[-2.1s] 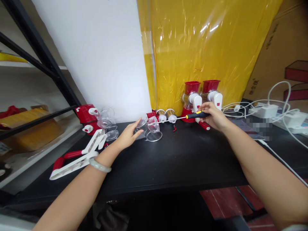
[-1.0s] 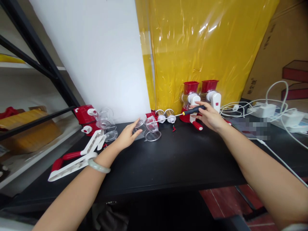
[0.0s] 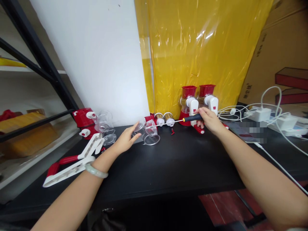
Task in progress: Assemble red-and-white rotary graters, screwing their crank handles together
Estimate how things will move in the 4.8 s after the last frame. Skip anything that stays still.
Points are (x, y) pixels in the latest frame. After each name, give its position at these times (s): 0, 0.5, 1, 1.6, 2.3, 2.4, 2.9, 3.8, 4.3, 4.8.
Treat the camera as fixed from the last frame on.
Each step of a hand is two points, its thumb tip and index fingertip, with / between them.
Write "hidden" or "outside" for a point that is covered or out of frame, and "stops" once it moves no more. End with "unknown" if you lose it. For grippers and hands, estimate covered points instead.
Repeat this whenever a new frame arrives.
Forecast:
right hand: (198, 109)/(196, 112) (197, 110)/(197, 112) (197, 110)/(197, 111) (195, 113)/(197, 109) (198, 111)/(200, 107) (196, 114)/(199, 107) (195, 115)/(200, 107) (197, 112)/(198, 110) (198, 109)/(196, 114) (197, 110)/(197, 112)

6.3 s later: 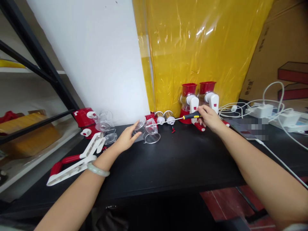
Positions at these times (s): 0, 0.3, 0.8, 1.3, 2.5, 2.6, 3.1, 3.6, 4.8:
right hand: (197, 107)/(197, 111) (195, 110)/(197, 108) (198, 106)/(196, 110) (198, 108)/(199, 107) (197, 112)/(199, 106) (196, 112)/(199, 106) (196, 109)/(196, 110) (195, 109)/(197, 110) (198, 111)/(202, 104)

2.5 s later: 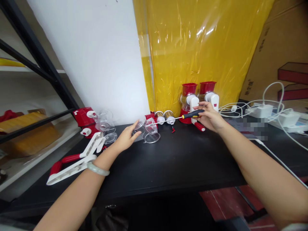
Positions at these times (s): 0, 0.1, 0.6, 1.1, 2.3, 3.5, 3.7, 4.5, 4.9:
right hand: (197, 111)/(200, 105) (196, 112)/(199, 106) (196, 108)/(196, 109) (195, 109)/(197, 110) (198, 110)/(202, 104) (197, 107)/(196, 111) (196, 110)/(198, 107) stops

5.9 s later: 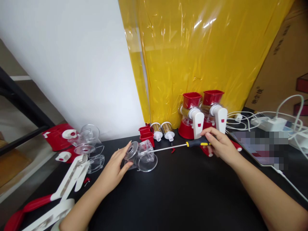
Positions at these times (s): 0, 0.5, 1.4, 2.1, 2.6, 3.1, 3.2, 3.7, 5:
right hand: (204, 134)/(201, 134) (209, 132)/(203, 131) (207, 132)/(204, 139) (206, 137)/(204, 131) (205, 134)/(205, 138) (207, 133)/(205, 140) (208, 135)/(205, 134) (207, 138)/(205, 131) (209, 133)/(204, 138)

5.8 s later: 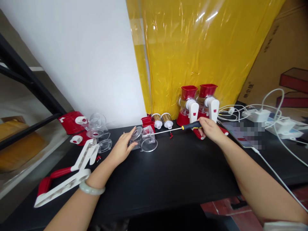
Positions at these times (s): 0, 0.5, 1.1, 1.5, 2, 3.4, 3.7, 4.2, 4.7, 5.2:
right hand: (198, 118)/(197, 123) (199, 118)/(197, 117) (197, 122)/(199, 116) (197, 123)/(199, 114) unknown

